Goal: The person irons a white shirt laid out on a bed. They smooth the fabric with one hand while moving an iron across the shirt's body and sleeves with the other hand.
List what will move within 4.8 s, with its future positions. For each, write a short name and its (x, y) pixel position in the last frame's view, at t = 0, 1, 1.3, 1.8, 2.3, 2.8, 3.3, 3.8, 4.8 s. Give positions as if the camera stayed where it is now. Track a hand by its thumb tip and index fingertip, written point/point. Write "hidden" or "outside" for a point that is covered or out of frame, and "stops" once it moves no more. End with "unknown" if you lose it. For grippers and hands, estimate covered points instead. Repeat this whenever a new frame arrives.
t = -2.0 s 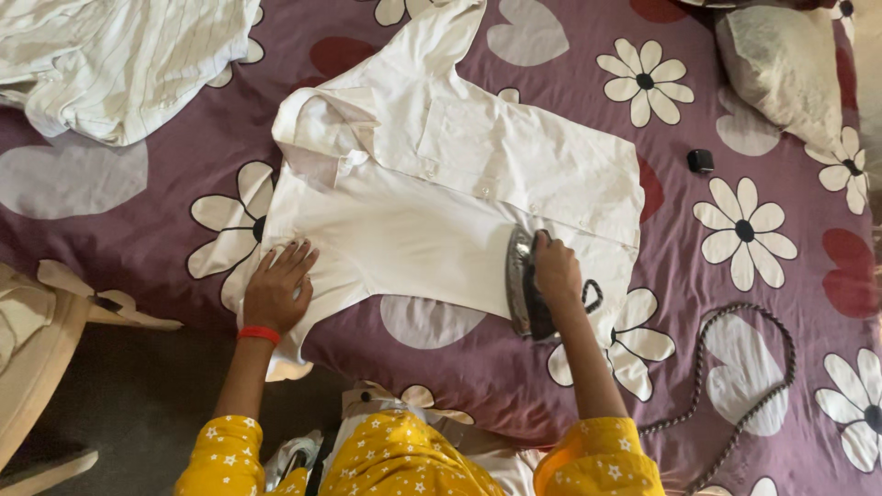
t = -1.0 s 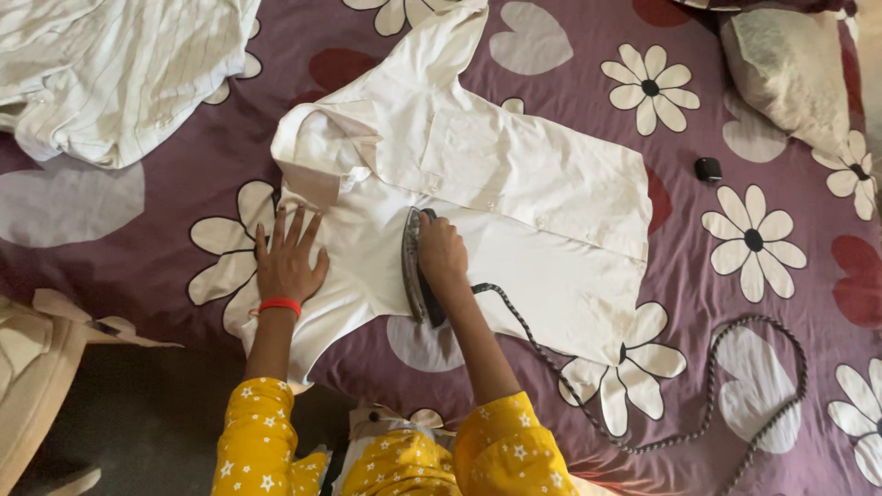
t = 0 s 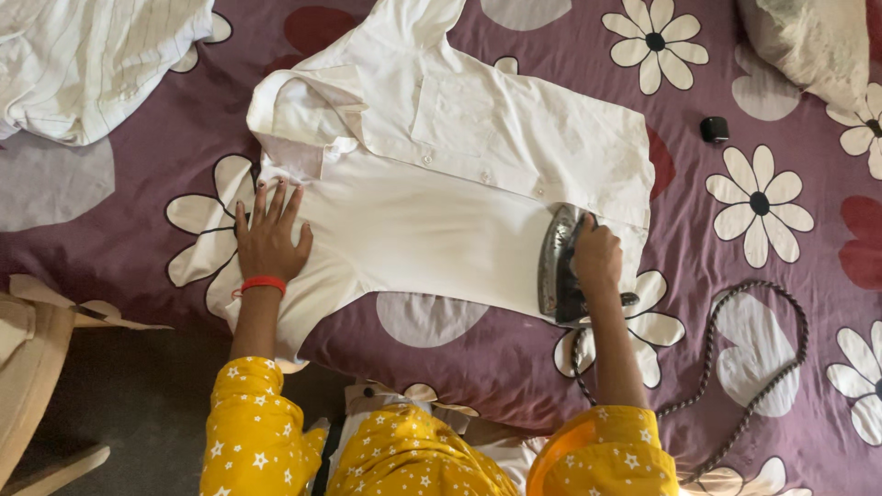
black and silver clothes iron: (564, 266) (509, 251) (620, 299) (633, 308) (577, 271) (587, 273) (592, 279) (603, 289) (622, 275)
left hand: (306, 226)/(298, 187) (308, 223)/(300, 185) (311, 223)/(307, 185) (312, 223)/(307, 185) (307, 213)/(299, 175) (304, 210)/(295, 171) stops
right hand: (588, 216)/(593, 241) (527, 205)/(528, 221) (654, 250)/(653, 267) (674, 253)/(674, 278) (607, 224)/(608, 247) (622, 222)/(623, 247) (630, 229)/(630, 253) (642, 238)/(643, 262) (661, 228)/(662, 253)

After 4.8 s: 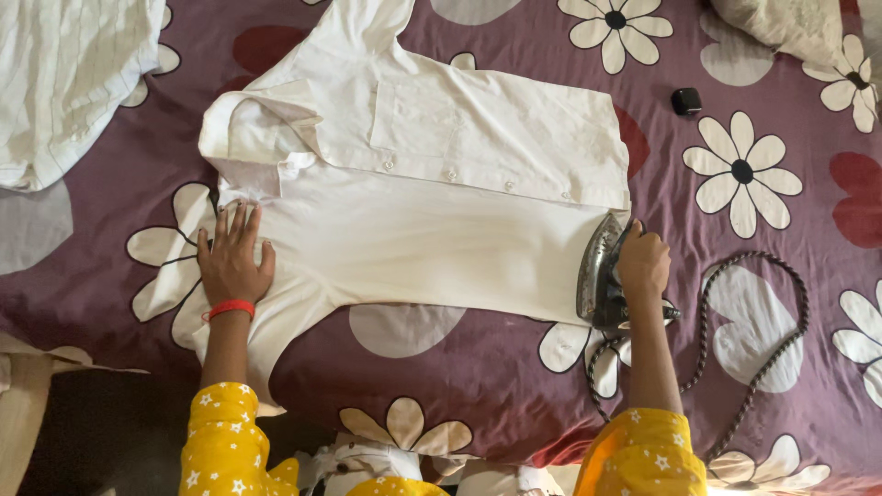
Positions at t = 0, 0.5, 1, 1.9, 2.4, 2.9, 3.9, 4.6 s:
black and silver clothes iron: (604, 273) (607, 279) (600, 273) (559, 263) (560, 266) (560, 266) (582, 275) (598, 276)
left hand: (265, 241)/(256, 204) (266, 243)/(256, 206) (264, 247)/(249, 209) (307, 240)/(291, 204) (532, 278)/(537, 246) (522, 275)/(527, 243) (523, 279)/(518, 241) (523, 278)/(517, 239)
right hand: (637, 221)/(642, 246) (642, 225)/(645, 250) (626, 216)/(633, 236) (574, 211)/(593, 215) (574, 258)/(589, 211) (574, 260)/(586, 213) (594, 269)/(613, 225) (612, 272)/(638, 227)

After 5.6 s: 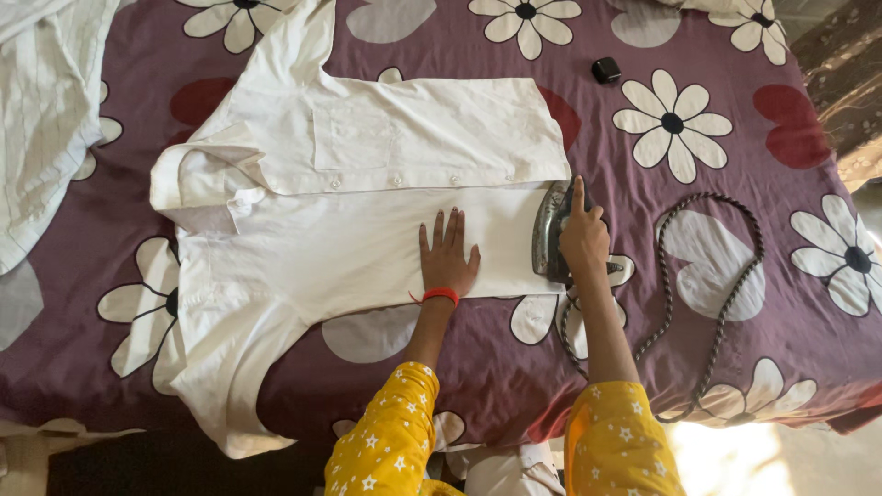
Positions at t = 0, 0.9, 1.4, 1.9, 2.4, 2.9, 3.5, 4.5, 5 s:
black and silver clothes iron: (557, 233) (527, 227) (508, 246) (502, 235) (505, 234) (522, 234) (539, 250) (411, 242) (449, 244)
left hand: (475, 248)/(460, 211) (470, 250)/(457, 211) (468, 240)/(458, 206) (359, 247)/(341, 215) (333, 247)/(315, 217) stops
right hand: (572, 227)/(583, 179) (540, 218)/(549, 169) (518, 235)/(527, 187) (512, 221)/(517, 175) (520, 224)/(525, 178) (537, 225)/(548, 178) (556, 236)/(575, 193) (426, 231)/(418, 182) (463, 235)/(463, 186)

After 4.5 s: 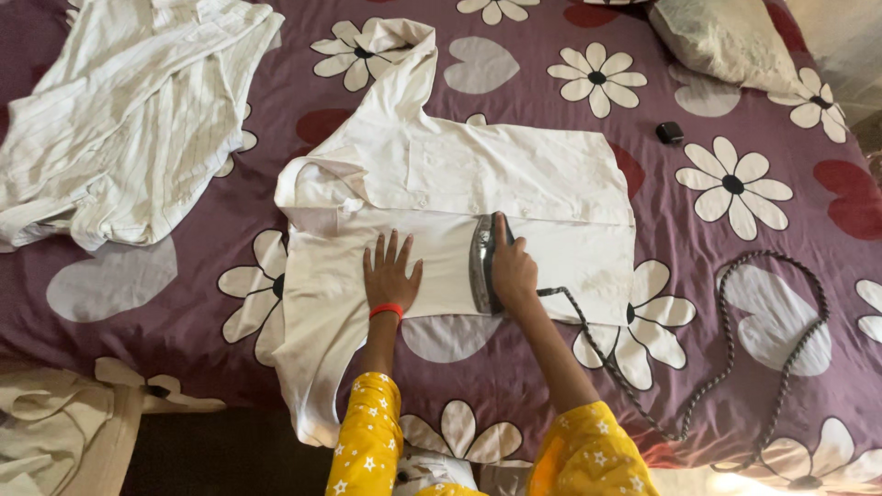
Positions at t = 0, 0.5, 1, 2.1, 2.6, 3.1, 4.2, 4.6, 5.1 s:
black and silver clothes iron: (491, 265) (524, 271) (538, 263) (568, 274) (579, 272) (591, 271) (611, 282) (618, 299) (577, 271)
right hand: (505, 257)/(505, 213) (537, 265)/(543, 221) (553, 256)/(559, 212) (583, 264)/(597, 224) (593, 267)/(609, 227) (606, 266)/(623, 226) (631, 273)/(649, 235) (631, 290)/(655, 251) (588, 263)/(604, 217)

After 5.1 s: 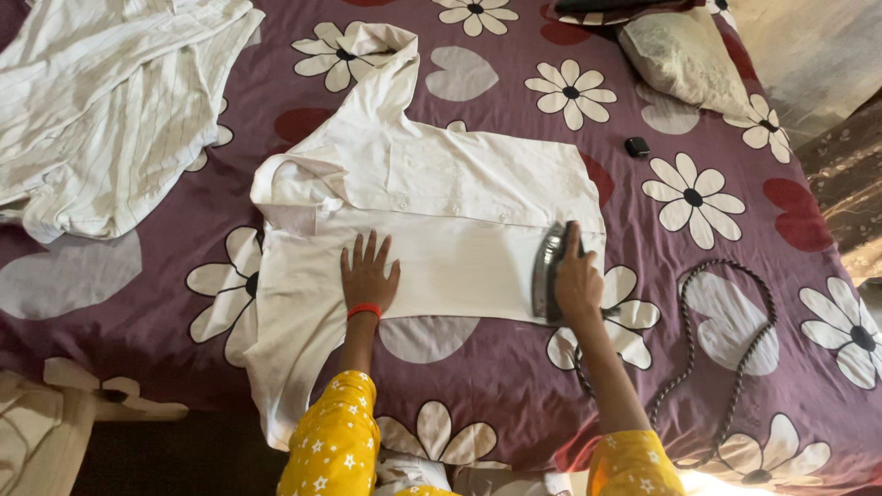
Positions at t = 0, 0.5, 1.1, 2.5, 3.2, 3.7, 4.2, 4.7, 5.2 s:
black and silver clothes iron: (554, 274) (440, 268) (508, 264) (440, 244) (407, 238) (404, 229) (342, 248) (382, 255) (339, 276)
left hand: (397, 263)/(388, 236) (392, 264)/(379, 236) (361, 261)/(347, 230) (285, 276)/(262, 242) (278, 278)/(259, 240) (278, 279)/(259, 242) (282, 278)/(263, 245) (259, 274)/(249, 243) (253, 275)/(256, 240)
right hand: (564, 266)/(578, 223) (453, 256)/(447, 215) (517, 253)/(524, 212) (450, 236)/(452, 220) (413, 228)/(415, 214) (411, 216)/(416, 203) (353, 235)/(350, 220) (384, 240)/(384, 225) (347, 260)/(348, 248)

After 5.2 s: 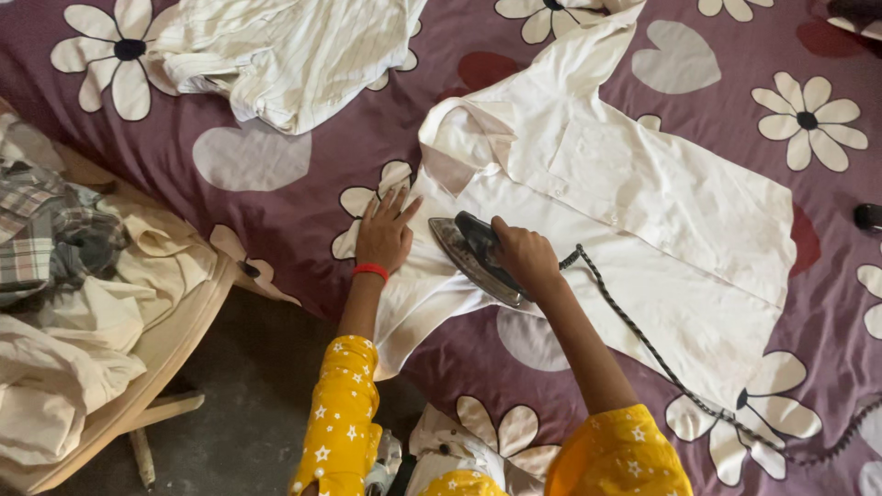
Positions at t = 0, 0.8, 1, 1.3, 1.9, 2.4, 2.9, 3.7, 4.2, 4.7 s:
black and silver clothes iron: (481, 258) (587, 288) (529, 267) (512, 250) (681, 326) (647, 322) (676, 309) (637, 328) (767, 401) (783, 371)
left hand: (403, 226)/(418, 195) (404, 228)/(418, 200) (405, 230)/(419, 200) (405, 229)/(419, 201) (408, 229)/(422, 200) (422, 228)/(429, 205) (528, 258)/(535, 229) (612, 313)/(624, 286) (564, 271)/(567, 239) (699, 314)/(712, 285)
right hand: (495, 245)/(501, 234) (596, 276)/(616, 273) (536, 250)/(556, 228) (528, 242)/(531, 196) (700, 323)/(732, 282) (667, 316)/(695, 271) (691, 299)/(723, 257) (656, 323)/(685, 283) (789, 396)/(844, 368) (814, 361)/(843, 360)

